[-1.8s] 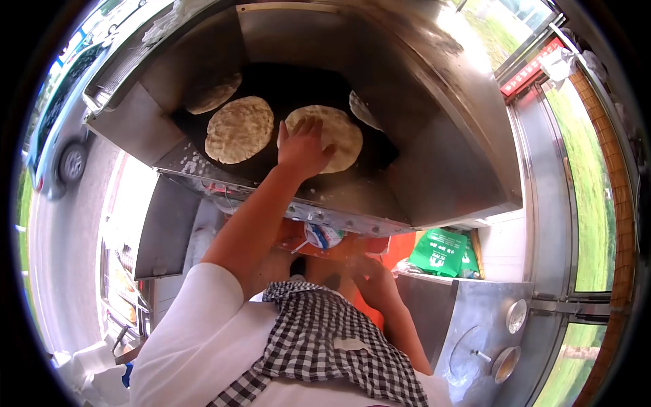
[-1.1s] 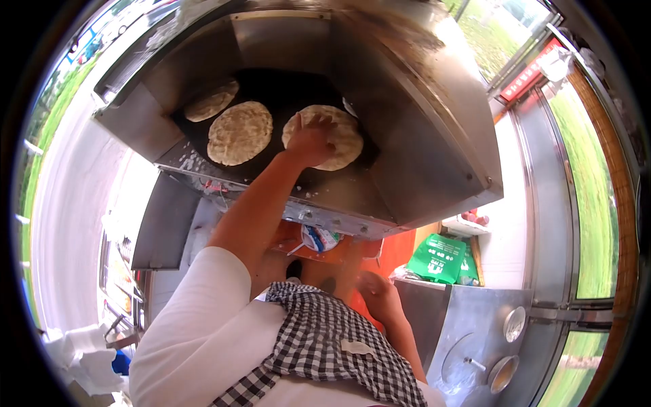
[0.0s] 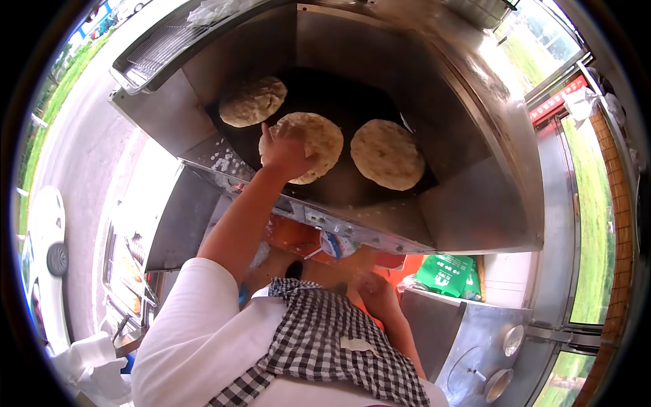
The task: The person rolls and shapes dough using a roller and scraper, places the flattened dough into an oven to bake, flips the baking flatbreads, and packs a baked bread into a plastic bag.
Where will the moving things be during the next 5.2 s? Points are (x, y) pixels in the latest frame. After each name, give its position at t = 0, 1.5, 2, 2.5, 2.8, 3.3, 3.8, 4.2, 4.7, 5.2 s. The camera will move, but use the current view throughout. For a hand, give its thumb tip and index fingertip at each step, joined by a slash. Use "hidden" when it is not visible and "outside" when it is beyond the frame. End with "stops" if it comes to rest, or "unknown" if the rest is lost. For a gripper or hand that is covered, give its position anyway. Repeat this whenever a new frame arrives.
round flatbread: (302, 148) (333, 159) (335, 161) (376, 155) stops
round flatbread: (252, 101) (252, 101) (252, 101) (252, 101) (255, 122) (271, 137) (273, 140) (277, 142) (292, 152) (292, 152)
left hand: (312, 158)/(304, 134) (320, 162)/(324, 135) (316, 159)/(318, 137) (259, 146)/(253, 130) (269, 130)/(260, 110) (269, 148)/(278, 125) (265, 142)/(266, 123) (284, 141)/(286, 124) (257, 149)/(258, 134) (256, 173)/(255, 157)
right hand: (356, 284)/(362, 273) (365, 283)/(371, 273) (365, 284)/(370, 274) (362, 283)/(367, 273) (354, 283)/(360, 273) (348, 285)/(355, 277) (342, 281)/(349, 277) (337, 286)/(345, 278) (357, 291)/(359, 283) (366, 291)/(371, 282)

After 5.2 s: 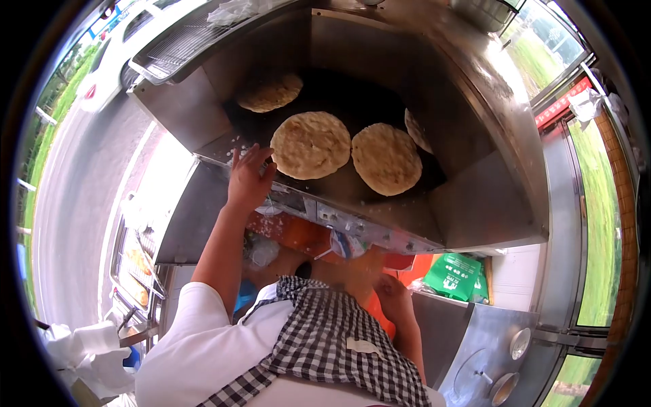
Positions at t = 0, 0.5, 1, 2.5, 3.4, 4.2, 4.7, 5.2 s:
round flatbread: (310, 146) (310, 146) (310, 146) (310, 146) (310, 146) (310, 146) (310, 146) (378, 159)
round browned flatbread: (270, 93) (270, 93) (263, 95) (268, 130) (190, 24) (187, 42) stops
left hand: (271, 165)/(270, 151) (275, 164)/(271, 148) (270, 118)/(269, 107) (247, 151)/(250, 146) (112, 44)/(120, 38) (219, 130)/(213, 112) (345, 182)/(350, 163) (359, 178)/(366, 152)
right hand: (375, 284)/(380, 276) (382, 290)/(383, 280) (360, 276)/(366, 271) (350, 278)/(353, 275) (343, 271)/(346, 265) (345, 272)/(349, 268) (355, 290)/(362, 288) (367, 299)/(373, 297)

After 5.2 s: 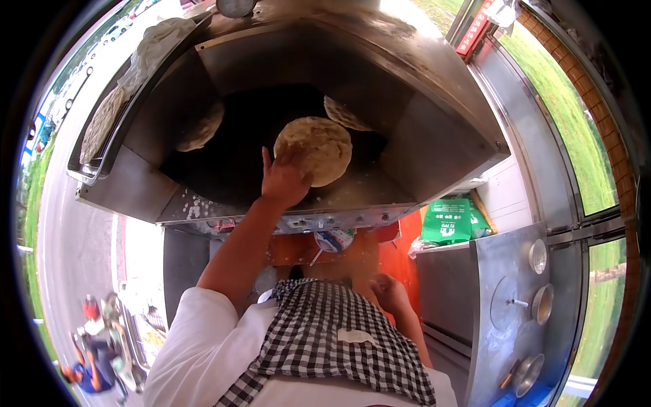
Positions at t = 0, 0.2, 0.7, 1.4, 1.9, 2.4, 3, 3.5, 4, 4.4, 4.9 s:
round flatbread: (313, 151) (317, 150) (330, 127) stops
round pale flatbread: (200, 127) (200, 127) (200, 127) (200, 127) (200, 127) (200, 127) (197, 146) (208, 146) (221, 147) (240, 160) (272, 159)
left hand: (308, 175)/(304, 148) (324, 188)/(320, 165) (343, 201)/(337, 176) (274, 217)/(261, 196) (231, 211)/(221, 191) (224, 182)/(213, 164) (239, 145)/(223, 130) (234, 125)/(217, 118) (262, 152)/(248, 132) (269, 173)/(266, 154) (299, 164)/(306, 149)
right hand: (370, 283)/(376, 279) (375, 280)/(379, 275) (385, 279)/(388, 272) (384, 277)/(388, 269) (358, 282)/(365, 275) (353, 298)/(361, 294) (366, 286)/(373, 281) (368, 293)/(376, 289) (366, 292)/(375, 288) (364, 291)/(372, 286) (367, 296)/(375, 292)

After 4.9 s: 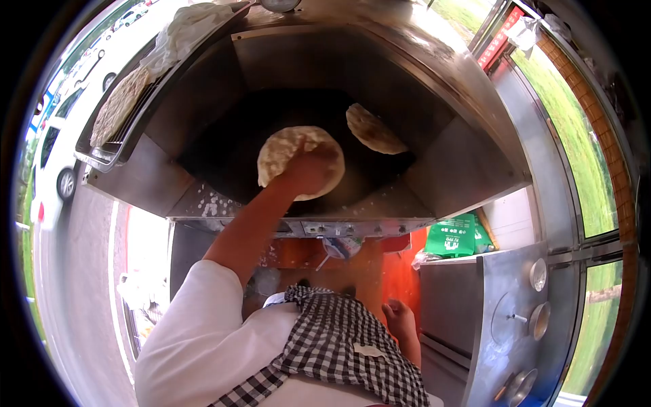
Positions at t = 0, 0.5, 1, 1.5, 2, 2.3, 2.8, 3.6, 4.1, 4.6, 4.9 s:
round pale flatbread: (301, 163) (327, 164) (349, 156) (349, 156) (349, 156) (349, 156) (349, 156) (349, 156) (349, 156) (349, 156) hidden
left hand: (329, 171)/(337, 157) (334, 179)/(342, 163) (315, 195)/(311, 173) (333, 205)/(331, 183) (333, 214)/(337, 191) (316, 225)/(320, 205) (314, 252)/(318, 236) (399, 329)/(408, 315) (409, 337)/(418, 325) (442, 364)/(451, 355) (463, 395)/(471, 388)
right hand: (383, 306)/(390, 302) (391, 313)/(397, 310) (392, 308)/(396, 305) (393, 310)/(397, 307) (388, 313)/(393, 309) (382, 314)/(387, 311) (378, 326)/(383, 321) (423, 353)/(426, 348) (419, 376)/(421, 371) outside/(422, 405) outside

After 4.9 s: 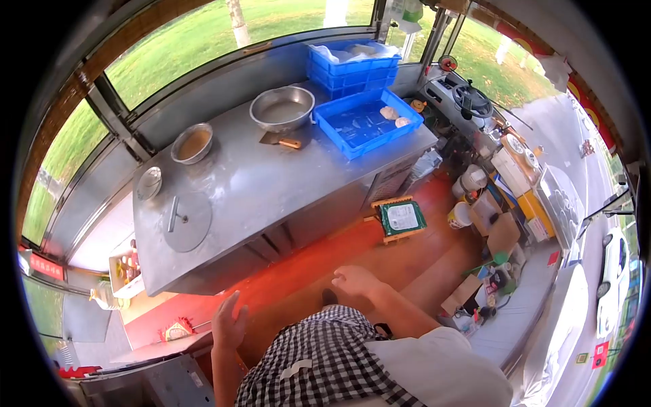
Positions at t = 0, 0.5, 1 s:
left hand: (244, 309)/(235, 294) (276, 235)/(272, 220) (285, 162)/(283, 153)
right hand: (335, 281)/(338, 276) (357, 239)/(360, 236) (356, 180)/(360, 184)

